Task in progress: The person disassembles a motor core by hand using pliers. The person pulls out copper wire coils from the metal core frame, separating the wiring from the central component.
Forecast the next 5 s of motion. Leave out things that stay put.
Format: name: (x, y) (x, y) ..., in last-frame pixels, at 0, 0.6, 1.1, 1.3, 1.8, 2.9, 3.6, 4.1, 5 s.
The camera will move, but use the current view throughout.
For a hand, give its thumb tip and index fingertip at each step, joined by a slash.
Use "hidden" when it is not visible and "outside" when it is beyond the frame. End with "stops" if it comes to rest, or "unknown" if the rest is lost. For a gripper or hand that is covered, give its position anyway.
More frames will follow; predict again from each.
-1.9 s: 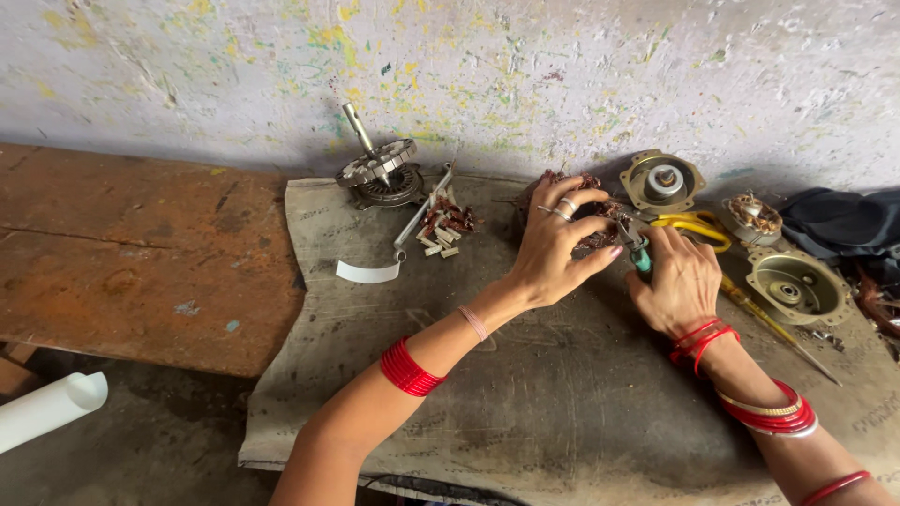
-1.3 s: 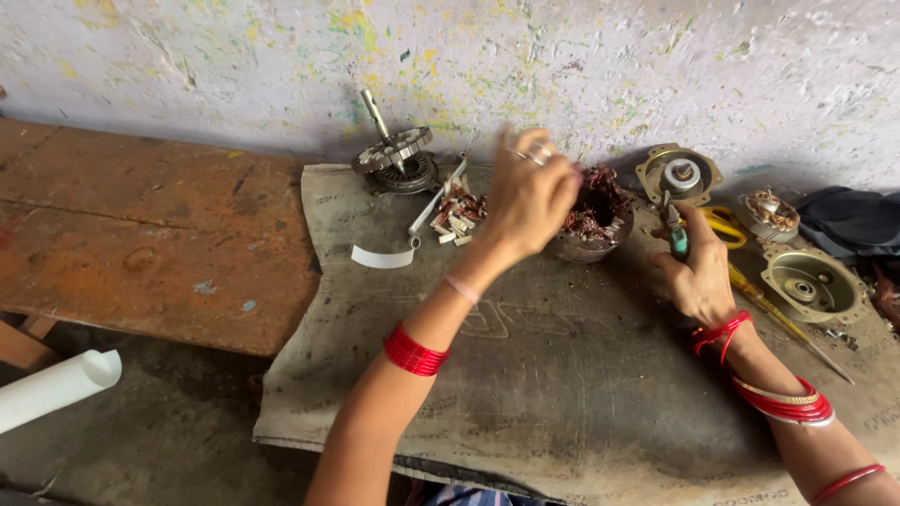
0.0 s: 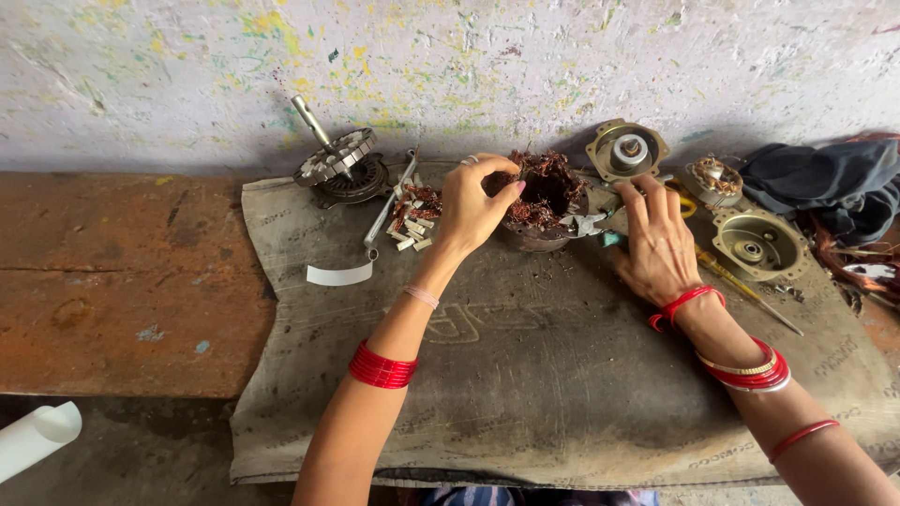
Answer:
green-handled pliers: (607, 229) (600, 222) (604, 212) (615, 223) (597, 236) (589, 242) (616, 227) (681, 185) (661, 196)
left hand: (517, 186)/(515, 172) (535, 252)/(517, 150) (534, 249)/(522, 154) (529, 250)/(524, 152) (530, 247)/(519, 147) (534, 246)/(515, 149) (553, 221)/(546, 210) (564, 217)/(567, 205) (553, 237)/(561, 206)
right hand: (609, 243)/(621, 181) (616, 234)/(624, 189) (630, 223)/(623, 176) (639, 241)/(638, 195) (619, 258)/(629, 220) (612, 256)/(620, 242) (639, 235)/(636, 222) (652, 198)/(640, 205) (637, 208)/(629, 215)

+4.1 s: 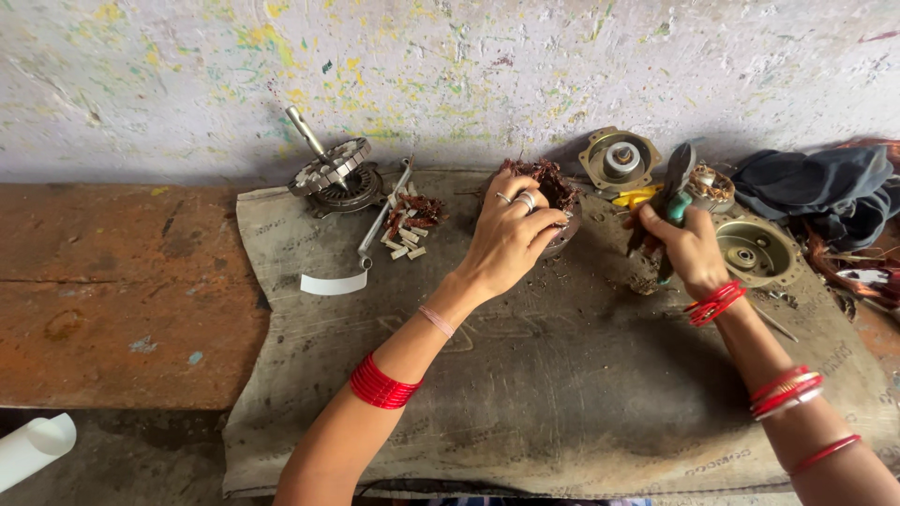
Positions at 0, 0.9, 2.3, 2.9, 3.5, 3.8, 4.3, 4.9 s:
green-handled pliers: (676, 197) (657, 208) (649, 224) (645, 219) (635, 226) (634, 227) (628, 226) (626, 232)
left hand: (560, 230)/(562, 217) (549, 250)/(557, 218) (545, 247)/(559, 231) (541, 262)/(554, 255) (556, 265)/(559, 248) (545, 245)/(534, 246) (551, 236)/(556, 250) (546, 244)/(557, 250)
right hand: (648, 209)/(636, 217) (633, 220)/(625, 226) (626, 227)/(633, 216) (623, 225)/(633, 223) (616, 231)/(627, 224) (615, 230)/(626, 224) (612, 233)/(623, 227) (607, 238)/(619, 225)

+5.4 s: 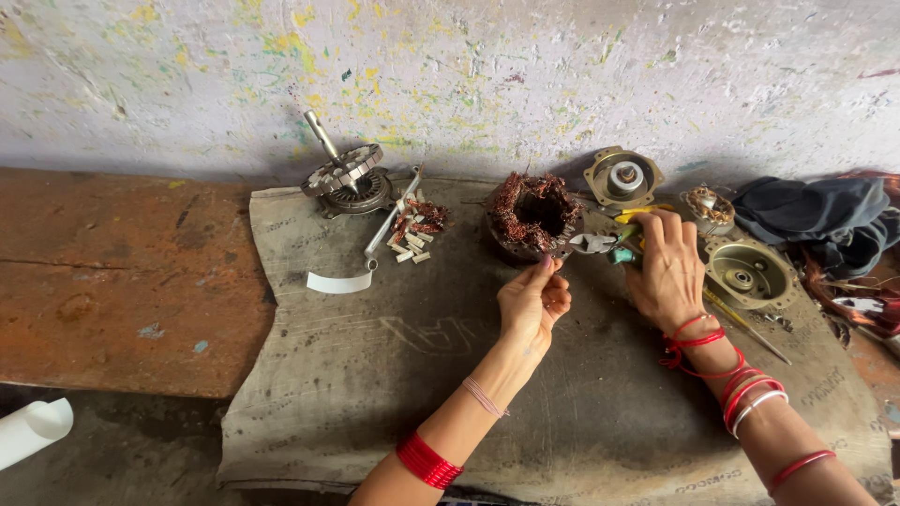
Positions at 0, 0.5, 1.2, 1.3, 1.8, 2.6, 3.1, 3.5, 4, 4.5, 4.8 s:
green-handled pliers: (616, 246) (605, 245) (597, 239) (595, 242) (596, 246) (589, 249) (587, 258) (589, 254) (599, 244) (602, 249) (600, 252)
left hand: (546, 256)/(560, 264) (483, 225)/(495, 211) (515, 208)/(501, 189) (514, 208)/(501, 189) (512, 213)/(501, 191) (516, 212)/(503, 192) (515, 211)/(502, 192) (514, 210)/(500, 192) (530, 216)/(499, 188) stops
right hand: (634, 264)/(638, 217) (633, 251)/(636, 204) (624, 240)/(635, 194) (634, 252)/(634, 197) (624, 262)/(639, 206) (612, 258)/(628, 228) (598, 267)/(616, 251) (605, 268)/(611, 250) (617, 255)/(599, 237) (632, 274)/(612, 250) (619, 269)/(628, 243)

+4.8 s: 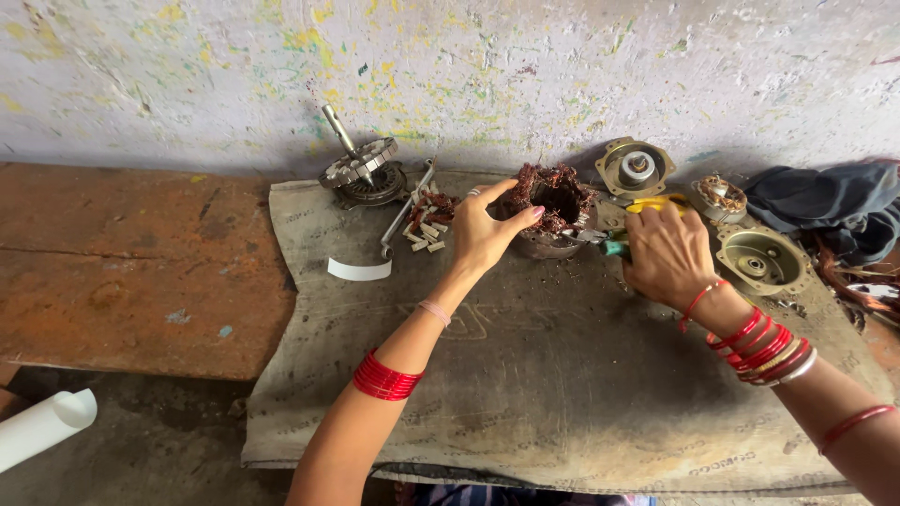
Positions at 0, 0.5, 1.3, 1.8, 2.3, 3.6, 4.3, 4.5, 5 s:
green-handled pliers: (610, 242) (606, 247) (603, 249) (606, 243) (610, 234) (638, 234) (631, 234) (629, 237) (615, 227)
left hand: (540, 213)/(512, 182) (541, 211)/(513, 182) (541, 211)/(510, 185) (540, 211)/(513, 184) (541, 209)/(514, 183) (572, 239)/(552, 241) (564, 246)/(560, 267) (563, 252)/(569, 268) (566, 254)/(570, 272)
right hand: (629, 258)/(639, 232) (620, 267)/(645, 242) (620, 266)/(633, 244) (628, 264)/(627, 241) (626, 245)/(615, 212) (655, 251)/(653, 204) (649, 248)/(649, 201) (646, 250)/(647, 201) (637, 217)/(645, 181)

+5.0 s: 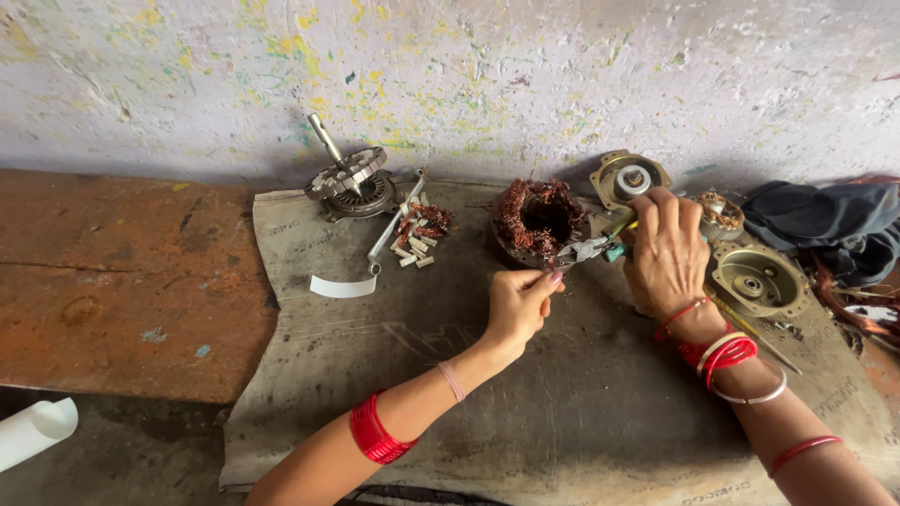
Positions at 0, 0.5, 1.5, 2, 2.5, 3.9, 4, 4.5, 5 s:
green-handled pliers: (609, 245) (602, 236) (602, 239) (593, 245) (594, 254) (675, 218) (668, 222) (666, 213) (645, 223)
motor core with copper windings: (540, 224) (540, 224) (540, 224) (540, 224) (540, 224) (540, 224) (540, 224) (558, 231) (560, 226)
left hand: (558, 271)/(562, 290) (558, 274)/(564, 287) (563, 272)/(572, 287) (567, 269)/(574, 288) (566, 270)/(573, 288) (466, 195)/(467, 195) (485, 196)/(481, 191) (592, 218)/(560, 218) (572, 214)/(563, 224)
right hand: (631, 234)/(639, 198) (629, 219)/(624, 191) (633, 217)/(615, 184) (610, 236)/(613, 199) (598, 257)/(616, 229) (632, 233)/(636, 222) (622, 246)/(634, 219) (636, 226)/(649, 214) (636, 233)/(650, 207)

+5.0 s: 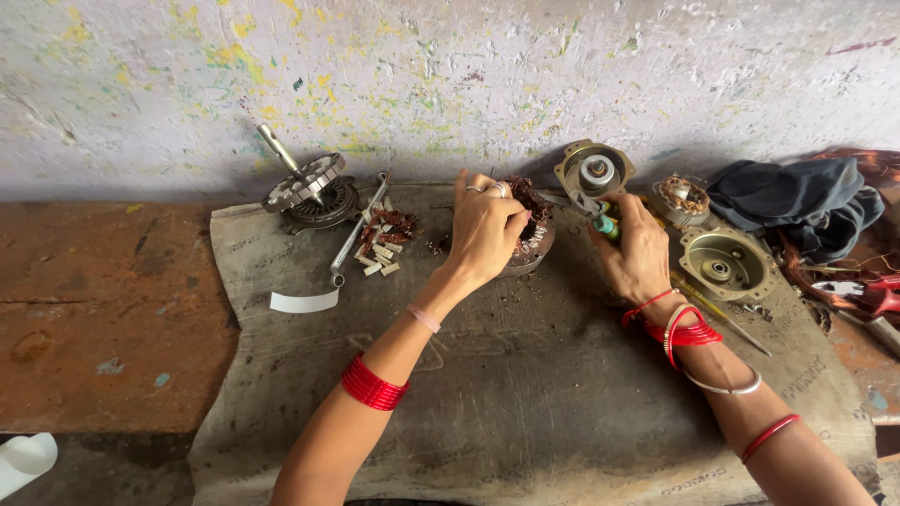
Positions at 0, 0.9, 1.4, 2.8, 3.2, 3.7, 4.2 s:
green-handled pliers: (602, 218) (604, 215) (599, 216) (588, 221) (571, 226) stops
motor core with copper windings: (513, 228) (506, 231) (505, 228) (483, 234) stops
left hand: (528, 214)/(520, 224) (487, 184)/(480, 167) (489, 180)/(477, 170) (463, 274)/(469, 262) (517, 213)/(514, 216) (514, 257)/(520, 232) (525, 239)/(517, 227)
right hand: (593, 229)/(605, 201) (596, 224)/(610, 194) (597, 232)/(605, 194) (593, 238)/(594, 199) (598, 246)/(592, 192) (604, 250)/(590, 189) (603, 254)/(589, 190)

